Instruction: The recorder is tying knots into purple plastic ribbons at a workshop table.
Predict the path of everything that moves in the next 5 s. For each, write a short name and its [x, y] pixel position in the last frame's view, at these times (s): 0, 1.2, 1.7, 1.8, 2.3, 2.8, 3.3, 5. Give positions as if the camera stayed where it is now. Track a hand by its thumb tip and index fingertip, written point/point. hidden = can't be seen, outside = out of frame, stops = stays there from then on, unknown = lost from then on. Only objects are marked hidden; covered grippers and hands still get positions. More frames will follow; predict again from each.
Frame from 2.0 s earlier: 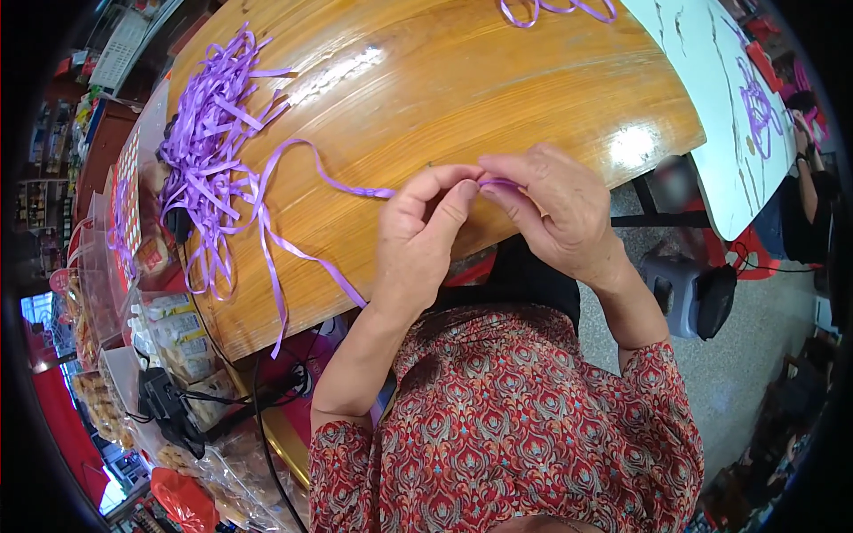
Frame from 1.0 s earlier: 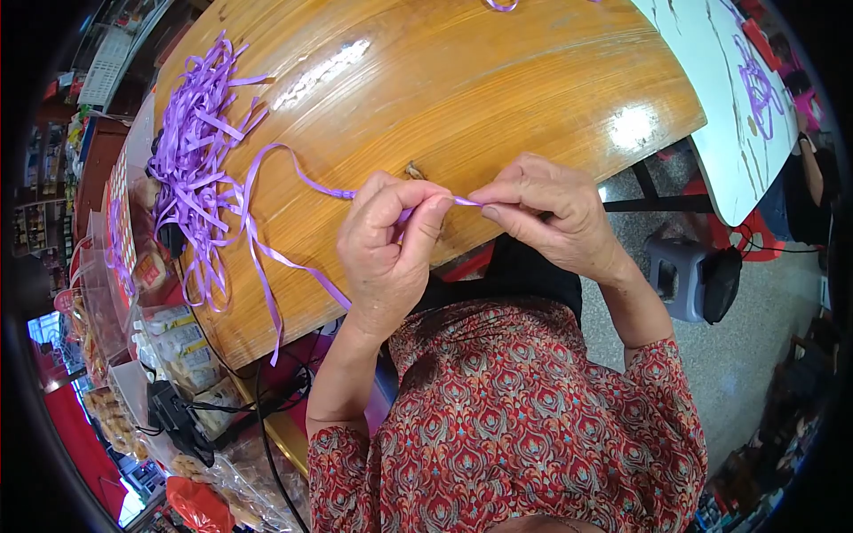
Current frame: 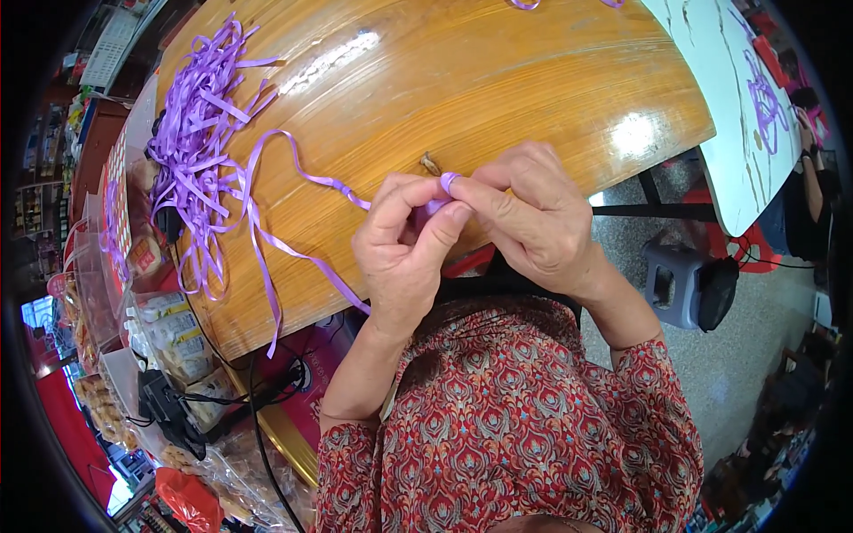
purple ribbon strand: [349, 195] [348, 183] [348, 188] [348, 188] [350, 181] [347, 178] [351, 179] [353, 175]
left hand: [457, 204]/[447, 189] [444, 210]/[442, 202] [445, 215]/[437, 209] [444, 218]/[437, 212] [437, 232]/[426, 216] [424, 219]/[413, 207] [430, 222]/[426, 211] [441, 227]/[440, 229]
right hand: [480, 205]/[455, 179] [475, 209]/[453, 182] [462, 207]/[467, 198] [461, 205]/[469, 200] [447, 214]/[447, 210] [453, 207]/[442, 193] [454, 218]/[449, 204] [496, 241]/[482, 183]

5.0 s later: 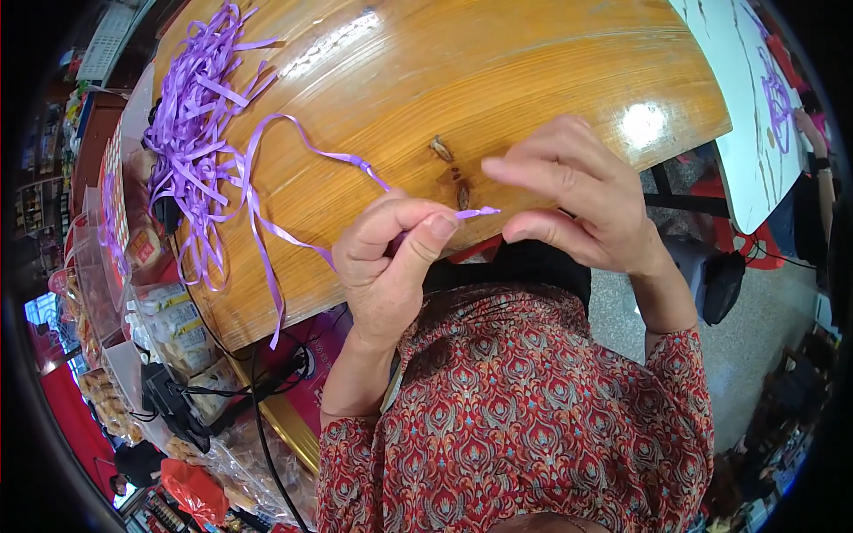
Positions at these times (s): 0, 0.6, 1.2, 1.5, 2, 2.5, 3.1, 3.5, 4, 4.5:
purple ribbon strand: [357, 161] [444, 185] [390, 225] [422, 248] [548, 176] [533, 170] [466, 166] [421, 221] [408, 238] [448, 263]
left hand: [453, 217]/[451, 219] [415, 216]/[403, 196] [416, 241]/[407, 234] [416, 265]/[403, 250] [347, 268]/[330, 251] [234, 261]/[237, 259] [150, 267]/[166, 271] [155, 242]/[178, 217] [268, 217]/[286, 195] [384, 250]/[389, 227]
right hand: [512, 234]/[499, 172] [660, 103]/[651, 94] [427, 254]/[386, 213] [465, 256]/[440, 217] [754, 141]/[729, 118] [787, 159]/[779, 134] [750, 133]/[742, 122] [664, 116]/[660, 108] [572, 104]/[578, 85] [482, 218]/[468, 187]

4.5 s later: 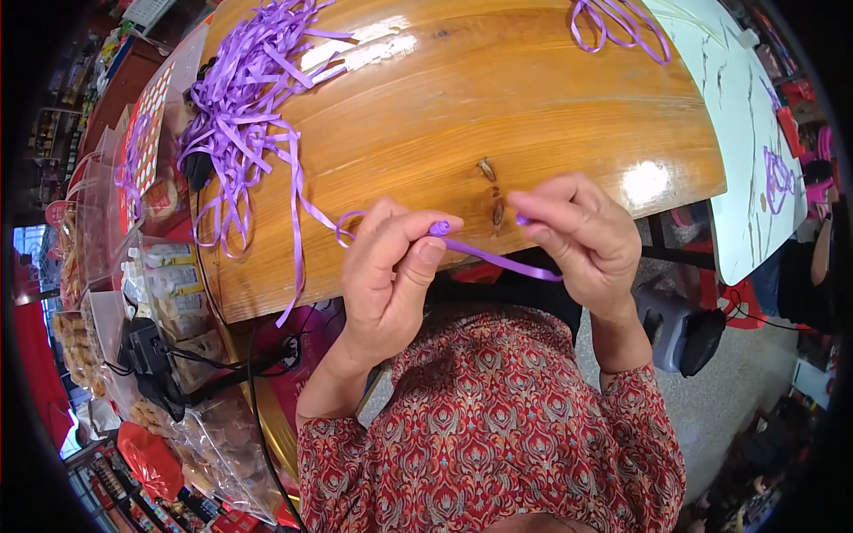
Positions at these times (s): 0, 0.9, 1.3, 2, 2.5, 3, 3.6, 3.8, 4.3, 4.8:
purple ribbon strand: [493, 259] [434, 240] [433, 242] [427, 236] [443, 247] [463, 251] [489, 270] [500, 286] [480, 263] [489, 269]
left hand: [441, 239]/[446, 221] [472, 279]/[463, 255] [475, 284]/[463, 260] [498, 294]/[485, 273] [505, 331]/[495, 312] [518, 318]/[511, 306] [499, 283]/[499, 262] [495, 290]/[515, 283] [473, 264]/[486, 253] [485, 279]/[489, 269]
right hand: [525, 227]/[520, 199] [487, 271]/[487, 249] [486, 280]/[491, 263] [503, 298]/[502, 266] [504, 330]/[502, 305] [517, 319]/[515, 286] [521, 273]/[519, 242] [507, 266]/[502, 238] [500, 262]/[488, 222] [498, 290]/[493, 258]

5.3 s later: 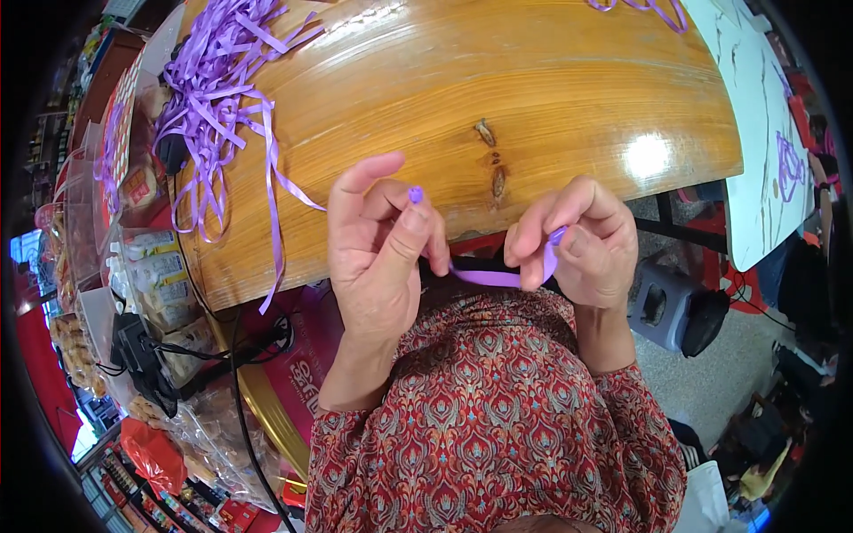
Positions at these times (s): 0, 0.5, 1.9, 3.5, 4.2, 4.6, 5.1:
purple ribbon strand: [486, 277] [439, 218] [480, 237] [480, 226] [478, 231] [480, 241] [479, 251]
left hand: [416, 211]/[404, 174] [430, 230]/[440, 197] [475, 247]/[473, 227] [471, 238]/[466, 215] [468, 240]/[464, 219] [473, 252]/[464, 230] [477, 260]/[466, 244]
right hand: [575, 231]/[556, 223] [580, 223]/[583, 188] [494, 244]/[493, 221] [502, 233]/[497, 212] [493, 239]/[492, 213] [491, 248]/[491, 224] [497, 259]/[494, 232]

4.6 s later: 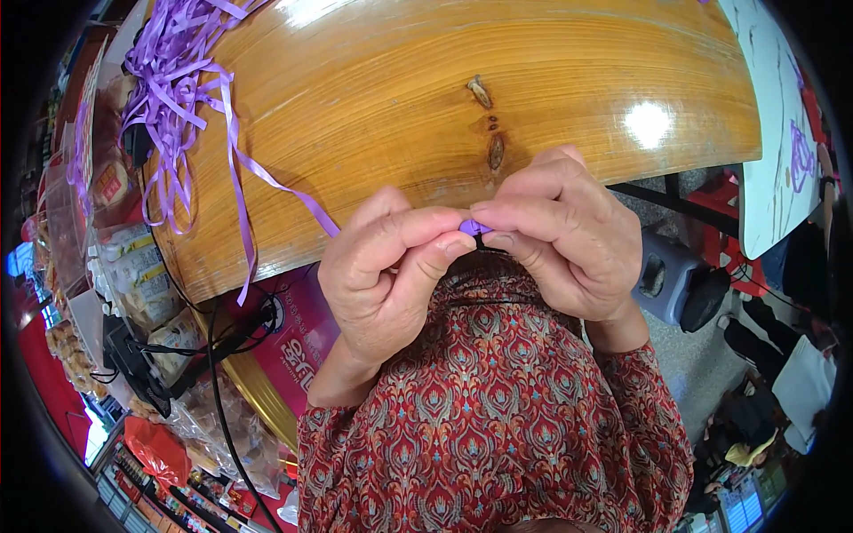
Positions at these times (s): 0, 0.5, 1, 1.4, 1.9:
purple ribbon strand: [473, 228] [472, 240] [473, 220] [468, 234] [498, 255]
left hand: [465, 238]/[454, 213] [470, 249]/[456, 231] [457, 232]/[450, 219] [459, 242]/[452, 228] [495, 269]/[483, 245]
right hand: [488, 236]/[487, 208] [494, 251]/[492, 220] [483, 239]/[473, 196] [499, 254]/[486, 214] [498, 280]/[501, 235]

